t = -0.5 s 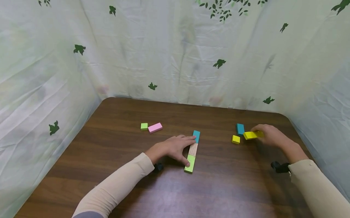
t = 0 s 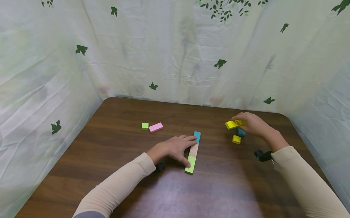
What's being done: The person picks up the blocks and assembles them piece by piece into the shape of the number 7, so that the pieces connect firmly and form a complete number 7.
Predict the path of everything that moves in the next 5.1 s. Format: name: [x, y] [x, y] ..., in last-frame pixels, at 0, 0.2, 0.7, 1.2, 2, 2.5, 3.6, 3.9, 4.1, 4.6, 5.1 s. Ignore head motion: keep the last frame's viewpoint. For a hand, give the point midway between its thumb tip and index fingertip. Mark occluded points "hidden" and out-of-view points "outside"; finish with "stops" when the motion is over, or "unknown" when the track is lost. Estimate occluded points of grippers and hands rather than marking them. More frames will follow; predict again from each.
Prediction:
long yellow block: [234, 124] [225, 122] [210, 124] [202, 127] [200, 127] stops
right hand: [230, 124] [221, 122] [207, 121] [198, 124] [195, 126] [194, 126] [211, 123] [229, 127] [234, 133] [231, 139] [231, 140]

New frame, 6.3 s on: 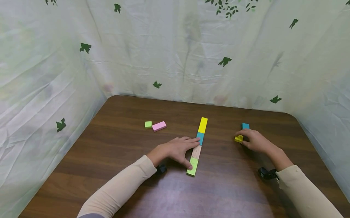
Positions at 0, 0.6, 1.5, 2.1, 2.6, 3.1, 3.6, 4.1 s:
small yellow cube: [239, 139] [237, 133] [224, 120] [216, 115] [211, 115] [210, 116] [206, 115] [205, 115]
right hand: [233, 139] [232, 133] [218, 120] [210, 115] [206, 115] [206, 115] [202, 114] [201, 114]

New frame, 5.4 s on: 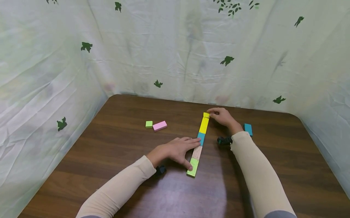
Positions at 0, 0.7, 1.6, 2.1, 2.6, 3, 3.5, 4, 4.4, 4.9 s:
long blue block: [248, 130] [248, 130] [248, 130] [248, 130] [247, 130] [246, 130] [234, 128] [221, 123] [206, 114] [199, 114]
right hand: [204, 113] [234, 117] [241, 125] [241, 128] [240, 128] [238, 128] [228, 127] [214, 123] [200, 114] [195, 113]

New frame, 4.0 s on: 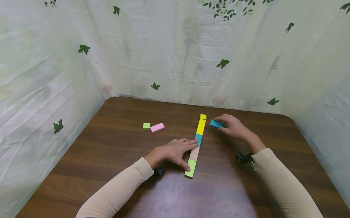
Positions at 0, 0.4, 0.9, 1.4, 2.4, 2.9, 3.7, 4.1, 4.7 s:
long blue block: [217, 124] [203, 116] [196, 115] [191, 116] [193, 116] stops
right hand: [211, 124] [197, 116] [192, 115] [186, 116] [191, 114] [192, 115] [195, 113] stops

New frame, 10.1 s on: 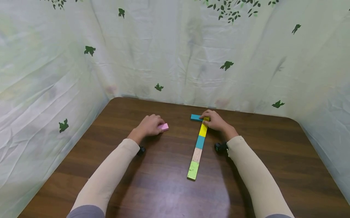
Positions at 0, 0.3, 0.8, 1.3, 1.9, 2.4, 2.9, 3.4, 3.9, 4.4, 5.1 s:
long pink block: [162, 128] [165, 124] [172, 119] [174, 117] [180, 117] [182, 117] [186, 117] stops
left hand: [159, 127] [162, 123] [169, 118] [170, 117] [175, 116] [177, 115] [181, 116] [182, 115] [183, 115] [183, 114] [170, 112]

